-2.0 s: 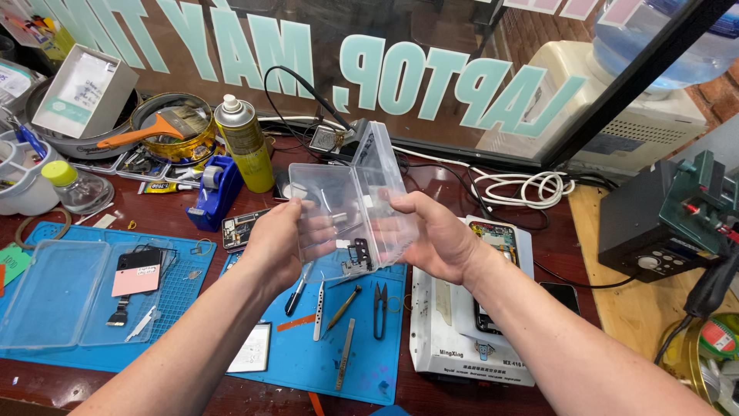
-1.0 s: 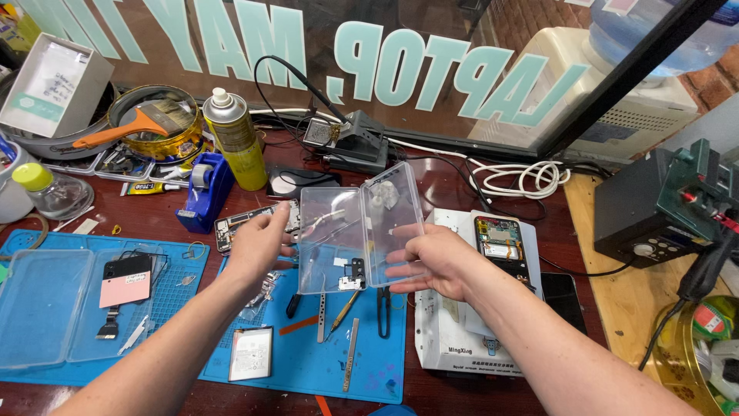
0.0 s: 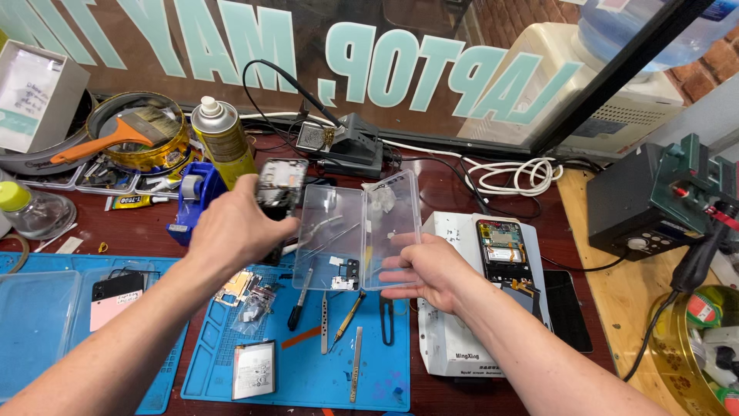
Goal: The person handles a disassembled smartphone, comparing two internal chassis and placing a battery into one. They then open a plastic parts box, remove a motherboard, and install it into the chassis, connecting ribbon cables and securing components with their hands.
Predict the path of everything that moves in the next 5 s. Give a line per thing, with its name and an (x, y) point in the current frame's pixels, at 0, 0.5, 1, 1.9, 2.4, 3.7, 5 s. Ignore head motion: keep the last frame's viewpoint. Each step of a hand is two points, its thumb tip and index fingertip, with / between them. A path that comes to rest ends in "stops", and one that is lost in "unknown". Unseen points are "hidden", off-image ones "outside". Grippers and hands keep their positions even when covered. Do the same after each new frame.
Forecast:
clear hinged plastic parts box: (359, 235) (370, 232) (377, 224) (368, 247) (361, 263) (359, 275) (364, 278)
phone chassis with orange ribbon cables: (278, 202) (348, 235) (343, 224) (254, 238) (254, 239) (334, 273) (343, 283)
black motherboard cover with flap: (344, 273) hidden hidden (321, 251) (323, 269) (305, 248) (314, 250)
left hand: (291, 224)/(252, 185) (363, 247)/(326, 225) (360, 219)/(313, 217) (328, 252)/(326, 255) (269, 238)/(232, 234) (345, 294)/(317, 250) (302, 234)/(302, 237)
right hand: (402, 262)/(395, 238) (418, 267)/(403, 239) (424, 260)/(407, 232) (402, 277)/(392, 251) (387, 288)/(389, 270) (375, 295)/(385, 279) (390, 298)/(391, 278)

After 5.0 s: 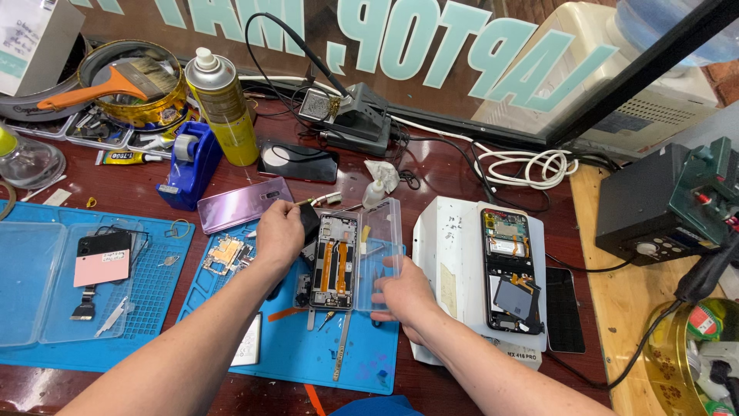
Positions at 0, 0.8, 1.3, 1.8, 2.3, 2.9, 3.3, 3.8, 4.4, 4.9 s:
clear hinged plastic parts box: (357, 259) (357, 258) (356, 261) (358, 260) (364, 246) (378, 235) (384, 237) (397, 223) (405, 214) (415, 224)
phone chassis with orange ribbon cables: (335, 262) (338, 259) (335, 263) (337, 263) (351, 250) (375, 238) (381, 238) (391, 229) (394, 222) (412, 225)
black motherboard cover with flap: (307, 225) (315, 236) (312, 247) (312, 253) (320, 246) (339, 240) (353, 235) (372, 228) hidden hidden
left hand: (296, 208)/(296, 210) (324, 229)/(317, 219) (305, 227)/(315, 214) (303, 256)/(294, 252) (305, 221)/(334, 226) (346, 221)/(373, 218) (355, 204)/(388, 213) (373, 209)/(396, 201) (386, 231)/(394, 198) (381, 213)/(402, 215)
right hand: (381, 282)/(385, 261) (381, 281)/(384, 260) (383, 281)/(387, 260) (383, 280)/(387, 259) (388, 270)/(389, 247) (363, 264)/(406, 225) (362, 273)/(415, 219) (422, 216)/(431, 206) (407, 228)/(437, 187) (406, 237)/(447, 191)

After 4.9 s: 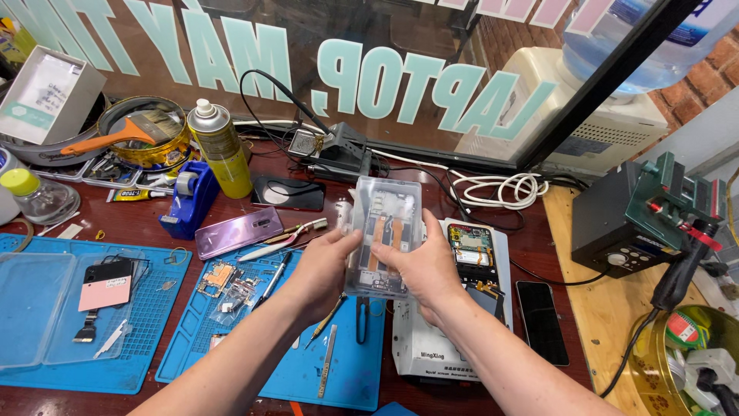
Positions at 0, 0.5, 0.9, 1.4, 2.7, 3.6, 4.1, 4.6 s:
clear hinged plastic parts box: (385, 237) (372, 241) (178, 235) (99, 237) (253, 268) (534, 219) (549, 319) (579, 332)
phone chassis with orange ribbon cables: (385, 240) (373, 244) (181, 237) (103, 237) (245, 269) (531, 225) (553, 320) (605, 340)
left hand: (354, 229)/(374, 231) (350, 243)/(347, 231) (155, 252)/(172, 240) (89, 257)/(104, 250) (147, 269)/(106, 252) (424, 205)/(426, 224) (440, 244)/(438, 245) (463, 315)/(459, 284)
right hand: (374, 247)/(412, 208) (363, 251)/(390, 215) (321, 264)/(323, 253) (281, 251)/(280, 248) (274, 268)/(287, 253) (568, 225)/(538, 231) (575, 309)/(571, 326) (499, 297)/(499, 287)

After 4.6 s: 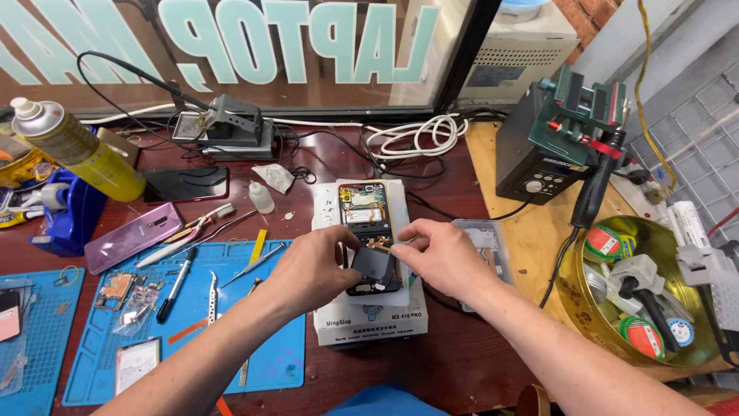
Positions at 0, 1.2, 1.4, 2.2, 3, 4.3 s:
dark square wireless charging coil with flex cable: (372, 262) (370, 214) (367, 214) (410, 227) (415, 224) (373, 259)
left hand: (358, 278)/(356, 247) (344, 217)/(360, 227) (350, 224)/(357, 226) (357, 266)/(342, 250) (356, 251)/(338, 260) (363, 244)/(342, 209)
right hand: (397, 252)/(402, 240) (397, 210)/(395, 203) (393, 212)/(394, 204) (429, 214)/(429, 213) (435, 211)/(435, 210) (381, 203)/(370, 174)

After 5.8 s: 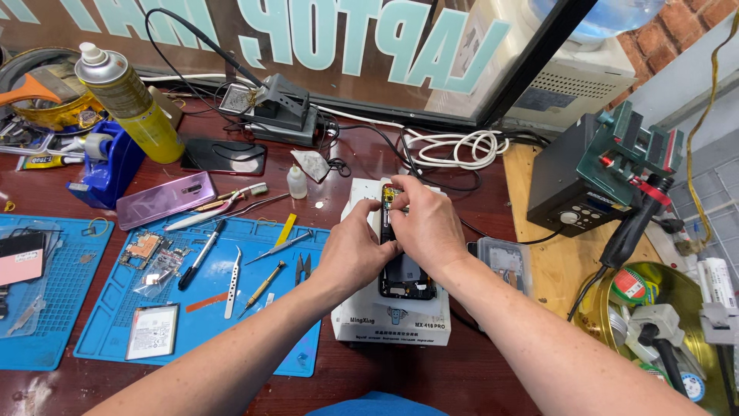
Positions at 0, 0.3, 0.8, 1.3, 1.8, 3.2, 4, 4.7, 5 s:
thin red adhesive backing strip: hidden hidden hidden hidden hidden (408, 173) (408, 236) (408, 252) (408, 257)
left hand: (398, 248)/(378, 205) (398, 247)/(376, 204) (395, 251)/(373, 206) (400, 248)/(375, 205) (400, 250)/(377, 205) (391, 174)/(390, 165) (389, 252)/(384, 245) (410, 245)/(409, 214) (410, 246)/(411, 217)
right hand: (396, 209)/(392, 180) (396, 207)/(388, 181) (407, 205)/(412, 188) (395, 207)/(398, 186) (421, 201)/(415, 187) (421, 171)/(418, 151) (424, 233)/(419, 219) (433, 224)/(425, 206) (434, 224)/(425, 209)

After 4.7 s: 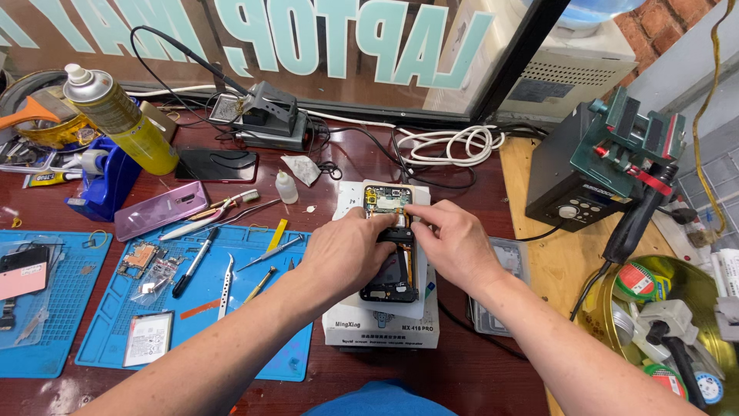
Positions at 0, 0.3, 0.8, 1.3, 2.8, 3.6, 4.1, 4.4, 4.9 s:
silver curved perforated tweezers: (226, 288) (226, 288) (226, 288) (226, 288) (338, 223) (437, 205) (433, 212) stops
thin red adhesive backing strip: (387, 255) (387, 261) (387, 272) stops
left hand: (390, 248)/(391, 217) (391, 249)/(392, 220) (380, 229)/(370, 209) (374, 209)/(361, 193) (332, 192)/(326, 196) (393, 237)/(368, 178) (394, 240)/(367, 180) (394, 239)/(366, 174) (394, 239)/(366, 185)
right hand: (415, 226)/(407, 207) (416, 226)/(407, 211) (412, 212)/(409, 195) (414, 210)/(411, 194) (394, 178)/(386, 163) (434, 203)/(426, 192) (429, 207)/(421, 201) (428, 207)/(418, 204) (430, 208)/(416, 206)

